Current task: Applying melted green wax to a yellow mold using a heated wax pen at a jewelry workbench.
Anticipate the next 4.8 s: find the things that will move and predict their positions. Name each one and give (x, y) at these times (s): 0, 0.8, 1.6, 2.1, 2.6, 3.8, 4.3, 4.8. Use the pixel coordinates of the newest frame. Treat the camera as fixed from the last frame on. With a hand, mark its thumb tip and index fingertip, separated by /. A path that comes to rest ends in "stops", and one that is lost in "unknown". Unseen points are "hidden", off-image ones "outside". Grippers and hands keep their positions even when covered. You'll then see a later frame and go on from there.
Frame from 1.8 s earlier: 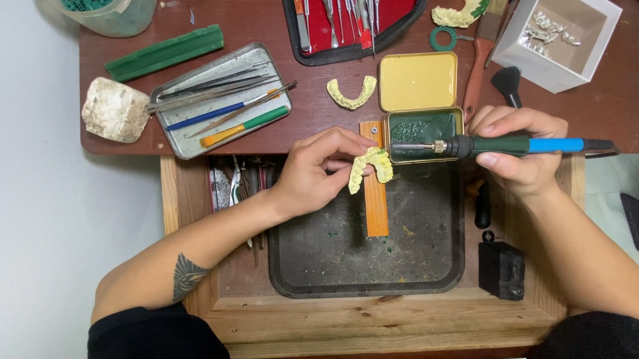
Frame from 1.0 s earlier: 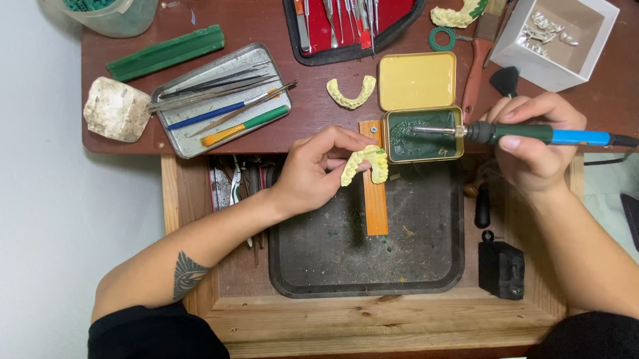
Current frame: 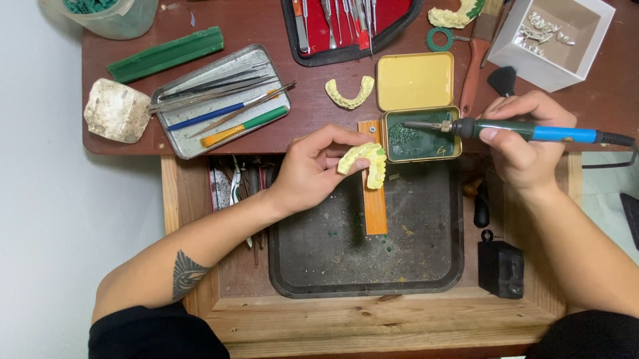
green and blue heated wax pen: (513, 131) (516, 136) (499, 146) (499, 146) (499, 146) (516, 133) (521, 130) (516, 129)
left hand: (366, 167)/(366, 143) (360, 154)/(366, 134) (360, 153)/(364, 135) (360, 153)/(364, 135) (360, 153)/(364, 135) (359, 153)/(363, 135) (355, 148)/(348, 125) (358, 153)/(346, 134)
right hand: (484, 128)/(497, 119) (501, 143)/(500, 122) (481, 157)/(483, 133) (480, 157)/(483, 133) (479, 156)/(484, 134) (506, 143)/(506, 121) (506, 134)/(512, 119) (495, 127)/(505, 118)

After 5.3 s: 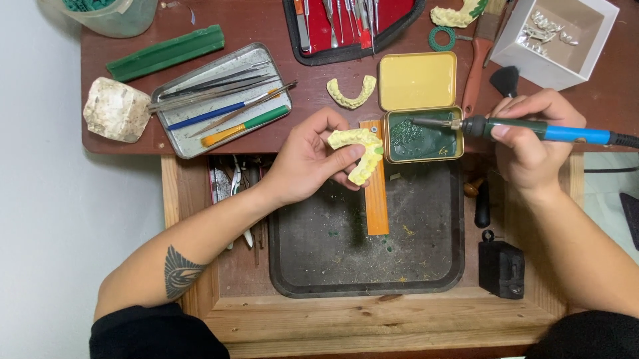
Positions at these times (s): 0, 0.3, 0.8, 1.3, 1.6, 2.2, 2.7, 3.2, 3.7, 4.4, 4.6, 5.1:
yellow dental mold with green wax spot: (365, 148) (371, 156) stops
green and blue heated wax pen: (519, 130) (520, 130) (521, 129) (518, 145) (512, 150) (510, 151) (510, 149) (509, 149) (510, 149) (509, 147) (510, 147) (520, 140)
left hand: (360, 152)/(348, 143) (364, 165)/(355, 142) (369, 174)/(369, 149) (369, 165)/(370, 142) (368, 168)/(366, 148) stops
right hand: (498, 125)/(509, 118) (499, 126)/(511, 119) (499, 124)/(511, 118) (506, 154)/(505, 132) (499, 162)/(499, 140) (495, 161)/(495, 140) (495, 159)/(497, 138) (496, 159)/(497, 138) (498, 159)/(497, 138) (495, 159)/(497, 138) (496, 159)/(497, 137) (506, 149)/(506, 127)

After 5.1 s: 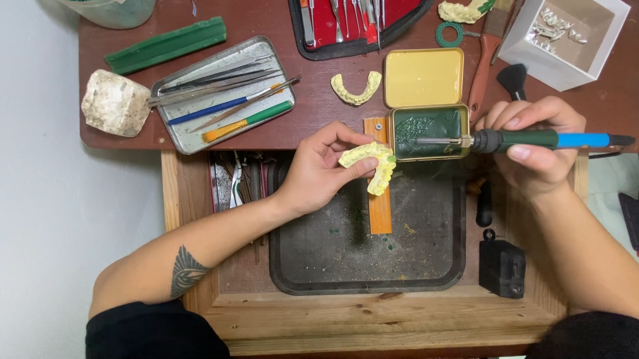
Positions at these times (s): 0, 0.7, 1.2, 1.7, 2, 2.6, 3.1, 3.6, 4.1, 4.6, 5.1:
green and blue heated wax pen: (527, 140) (535, 135) (536, 135) (523, 129) (518, 128) (518, 128) (519, 128) (524, 139) (514, 147) stops
left hand: (373, 165)/(369, 146) (365, 158)/(362, 139) (363, 154)/(358, 137) (370, 154)/(370, 131) (368, 154)/(370, 130) (369, 160)/(367, 135) (375, 170)/(365, 145) (375, 170)/(369, 143) (377, 177)/(367, 150) stops
right hand: (513, 148)/(514, 126) (520, 141)/(523, 120) (520, 139)/(523, 120) (501, 127)/(509, 119) (496, 125)/(506, 117) (496, 125)/(506, 117) (496, 125)/(507, 117) (507, 143)/(510, 124) (494, 156)/(497, 134) stops

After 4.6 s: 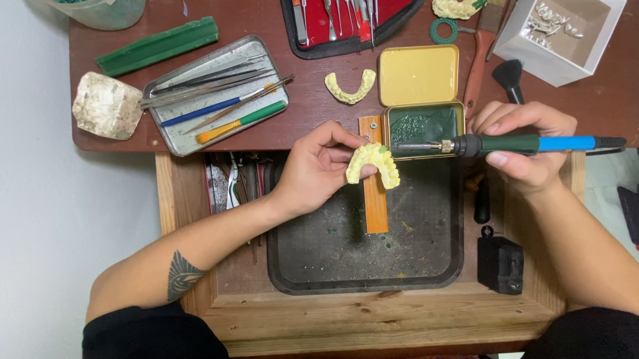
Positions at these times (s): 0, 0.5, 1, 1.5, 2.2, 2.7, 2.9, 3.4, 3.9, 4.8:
yellow dental mold with green wax spot: (373, 159) (372, 159) (371, 155) (369, 154) (363, 150) (367, 152) (367, 150) (365, 155) (373, 154) (383, 159)
green and blue heated wax pen: (510, 145) (509, 146) (522, 140) (517, 144) (522, 132) (517, 127) (518, 126) (517, 126) (517, 125) (513, 144)
left hand: (370, 175)/(360, 150) (370, 176)/(361, 149) (368, 167)/(362, 143) (367, 160)/(365, 140) (361, 155)/(359, 139) (365, 154)/(374, 129) (363, 152)/(374, 121) (364, 157)/(373, 124) (363, 162)/(368, 128) (366, 171)/(368, 148)
right hand: (490, 153)/(492, 132) (488, 156)/(492, 133) (507, 150)/(508, 126) (500, 158)/(502, 131) (504, 137)/(509, 119) (496, 122)/(506, 115) (496, 123)/(507, 116) (495, 122)/(505, 114) (496, 120)/(506, 113) (496, 155)/(500, 131)

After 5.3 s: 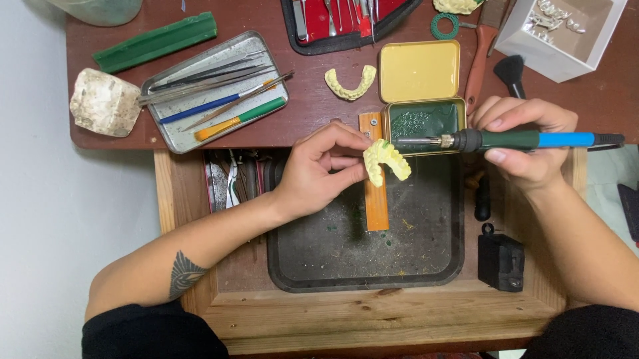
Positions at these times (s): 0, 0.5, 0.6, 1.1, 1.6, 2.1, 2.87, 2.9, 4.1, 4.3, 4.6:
green and blue heated wax pen: (509, 141) (506, 140) (506, 140) (507, 139) (507, 139) (508, 139) (509, 138) (510, 138) (523, 123) stops
left hand: (368, 170)/(367, 148) (367, 171)/(368, 148) (367, 170)/(368, 147) (368, 170)/(367, 149) (368, 171)/(367, 148) (367, 170)/(366, 149) (368, 171)/(366, 148) (367, 171)/(366, 148) (369, 161)/(368, 134) (365, 162)/(367, 133) (365, 165)/(367, 140)
right hand: (488, 153)/(493, 128) (485, 153)/(490, 127) (485, 153)/(492, 127) (487, 153)/(492, 127) (486, 153)/(493, 127) (487, 151)/(493, 127) (490, 150)/(496, 126) (490, 150)/(497, 126) (497, 121)/(511, 110) stops

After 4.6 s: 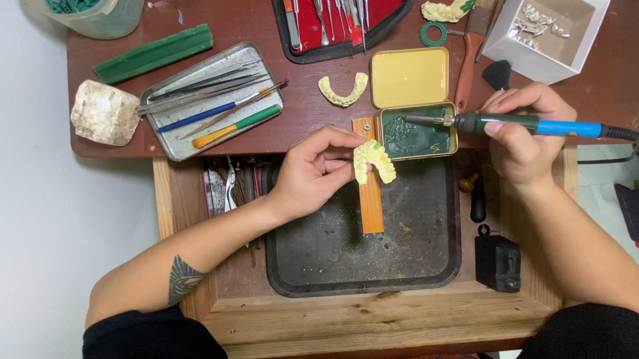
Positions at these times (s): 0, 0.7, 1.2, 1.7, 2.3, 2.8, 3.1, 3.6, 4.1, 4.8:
green and blue heated wax pen: (511, 125) (511, 123) (510, 123) (502, 141) (493, 145) stops
right hand: (489, 122)/(500, 113) (490, 118)/(499, 113) (491, 118)/(500, 112) (486, 150)/(489, 127) (472, 156)/(476, 132) stops

